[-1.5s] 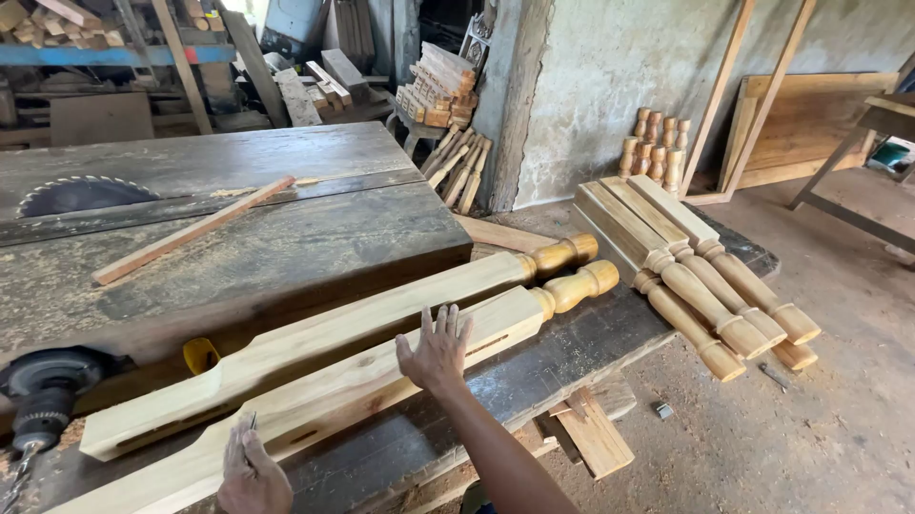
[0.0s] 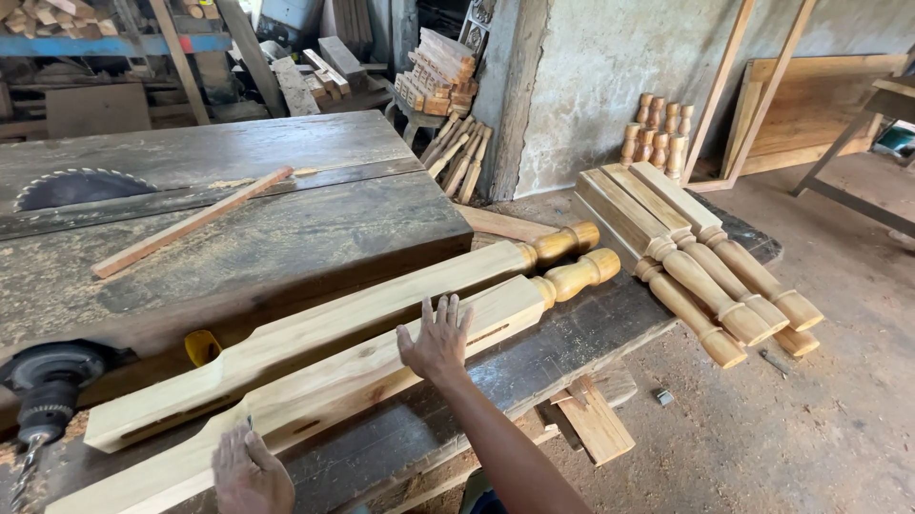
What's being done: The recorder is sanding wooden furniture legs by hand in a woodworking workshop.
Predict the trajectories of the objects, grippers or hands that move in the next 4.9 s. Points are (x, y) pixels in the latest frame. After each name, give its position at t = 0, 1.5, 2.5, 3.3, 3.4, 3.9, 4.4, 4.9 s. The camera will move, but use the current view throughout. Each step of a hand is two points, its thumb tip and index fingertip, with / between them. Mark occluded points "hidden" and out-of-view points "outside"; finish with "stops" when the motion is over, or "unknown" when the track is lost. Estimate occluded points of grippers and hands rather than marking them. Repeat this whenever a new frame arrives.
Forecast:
dark folded sandpaper: (243, 430) (241, 430) (247, 420) (256, 414) (255, 420) (244, 428) (254, 422) (127, 462)
left hand: (253, 433)/(236, 424) (241, 461)/(238, 448) (246, 431)/(240, 416) (249, 422)/(249, 405) (248, 429)/(249, 409) (238, 436)/(228, 427) (259, 430)/(244, 414) (142, 462)/(127, 444)
right hand: (400, 328)/(430, 296) (401, 327)/(432, 295) (400, 330)/(430, 297) (402, 327)/(432, 293) (401, 326)/(431, 293) (400, 330)/(430, 295) (338, 356)/(347, 343) (329, 357)/(344, 349)

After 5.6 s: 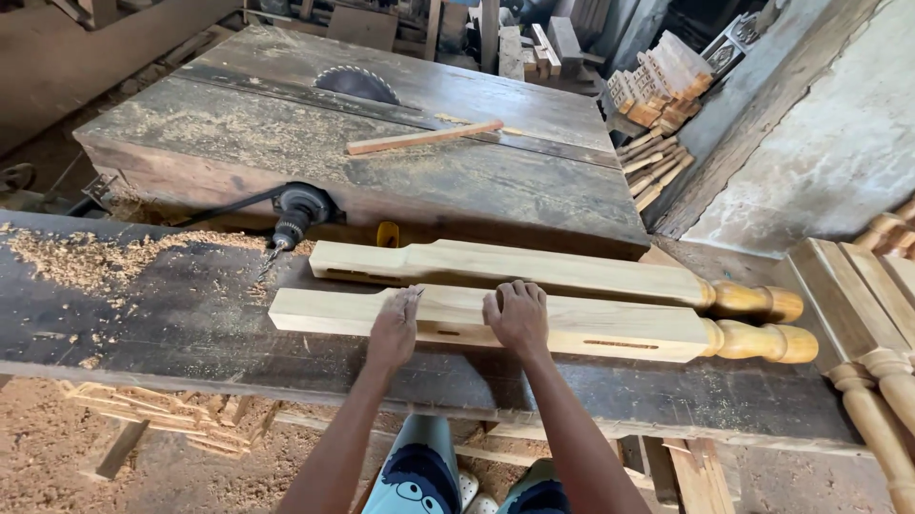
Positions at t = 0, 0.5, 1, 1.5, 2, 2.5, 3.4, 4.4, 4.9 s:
dark folded sandpaper: (410, 297) (412, 284) (412, 284) (409, 283) (417, 309) (417, 315) (425, 281) (414, 286) (408, 287)
left hand: (410, 298)/(409, 286) (415, 290)/(412, 278) (417, 286)/(412, 276) (412, 292)/(411, 276) (422, 318)/(414, 298) (419, 323)/(413, 304) (426, 290)/(421, 276) (417, 298)/(411, 283) (413, 298)/(405, 285)

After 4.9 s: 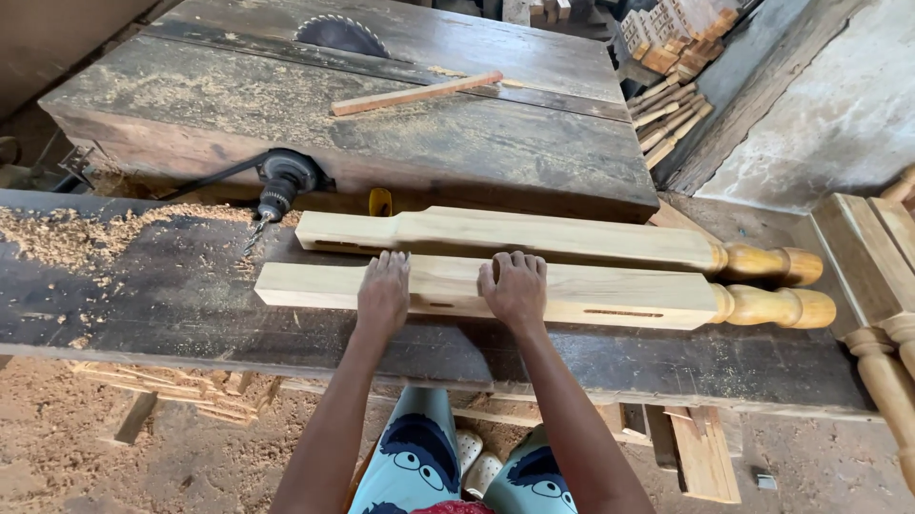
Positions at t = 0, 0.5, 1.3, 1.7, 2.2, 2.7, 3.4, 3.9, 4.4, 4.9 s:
dark folded sandpaper: (399, 260) (386, 273) (383, 295) (385, 269) (374, 265) (373, 268) hidden hidden hidden hidden
left hand: (404, 271)/(396, 257) (399, 283)/(391, 267) (383, 302)/(381, 286) (384, 280)/(383, 265) (378, 279)/(372, 262) (383, 280)/(374, 263) (323, 309)/(316, 282) (284, 293)/(273, 279) (283, 277)/(275, 259) (300, 289)/(311, 259)

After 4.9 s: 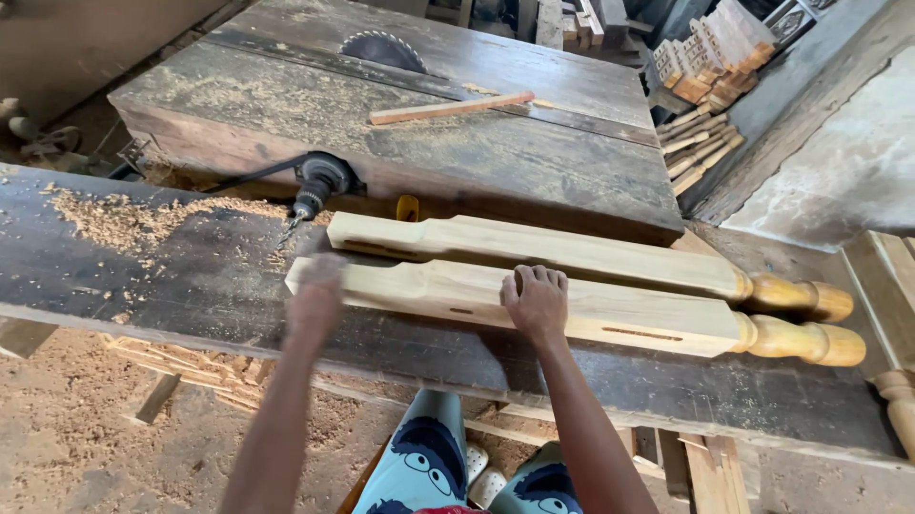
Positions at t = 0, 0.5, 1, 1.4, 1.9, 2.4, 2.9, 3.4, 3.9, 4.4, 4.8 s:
dark folded sandpaper: hidden (332, 202) (425, 152) (523, 185) (279, 206) (169, 284) (203, 300) (216, 312) (221, 301) (253, 298) (305, 262)
left hand: (323, 286)/(335, 257) (309, 193)/(328, 191) (386, 136)/(399, 146) (500, 169)/(517, 172) (247, 203)/(269, 202) (128, 284)/(162, 270) (165, 298)/(195, 284) (184, 311)/(213, 302) (191, 301)/(226, 299) (227, 295)/(260, 305) (294, 266)/(311, 268)
right hand: (508, 276)/(518, 271) (821, 234)/(880, 211) (741, 225)/(738, 211) (610, 203)/(616, 191) (395, 297)/(423, 247) (301, 311)/(350, 264) (328, 328)/(356, 280) (407, 328)/(429, 279) (355, 303)/(341, 275) (426, 310)/(403, 285) (514, 287)/(520, 282)

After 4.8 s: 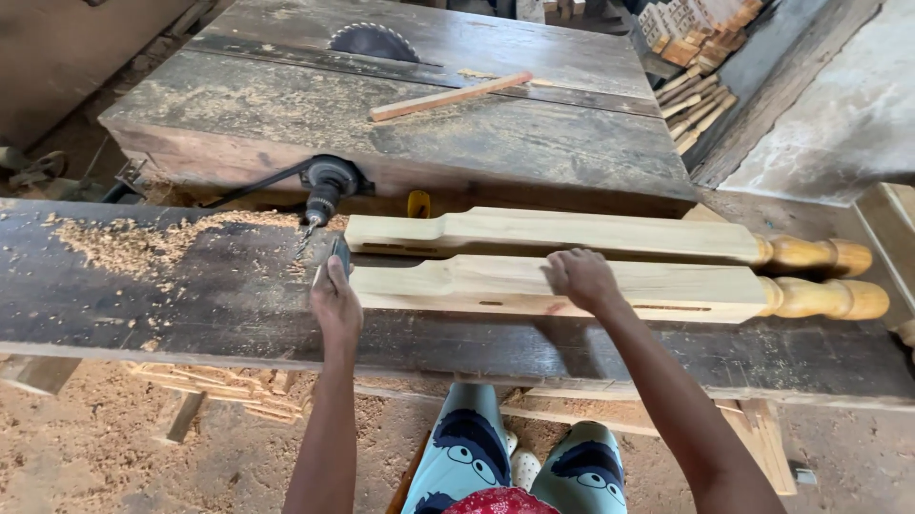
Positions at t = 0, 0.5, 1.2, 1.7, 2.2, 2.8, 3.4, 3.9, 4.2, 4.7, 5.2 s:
long wooden furniture leg with turned end: (592, 288) (586, 292) (596, 321) (595, 326) (599, 322) (603, 314) (602, 325) (615, 329) (612, 309) stops
dark folded sandpaper: (340, 257) (360, 244) (356, 255) (360, 261) (377, 259) (389, 263) (380, 272) (386, 263) (338, 273) (425, 291) hidden
left hand: (332, 261)/(346, 263) (366, 248)/(357, 235) (360, 260)/(351, 246) (362, 267)/(352, 249) (384, 272)/(377, 252) (390, 270)/(388, 248) (381, 291)/(380, 272) (388, 274)/(382, 259) (350, 288)/(349, 261) (431, 304)/(423, 287) (407, 306)/(404, 291)
right hand: (545, 264)/(548, 259) (569, 264)/(577, 275) (591, 299)/(592, 291) (582, 310)/(593, 288) (586, 309)/(597, 290) (577, 306)/(594, 284) (536, 313)/(547, 289) (538, 308)/(542, 283) (607, 270)/(613, 260) (657, 268)/(666, 283) (660, 274)/(669, 291)

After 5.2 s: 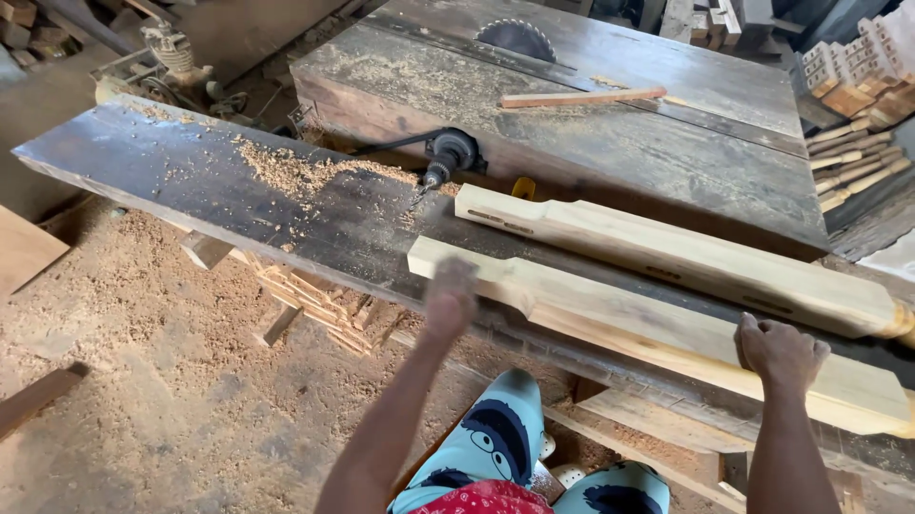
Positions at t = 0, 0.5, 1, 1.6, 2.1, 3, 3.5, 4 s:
left hand: (471, 275)/(472, 262) (449, 263)/(445, 244) (441, 244)/(439, 227) (458, 250)/(452, 240) (437, 251)/(435, 236) (422, 265)/(424, 240) (434, 260)/(437, 241) (440, 251)/(438, 235)

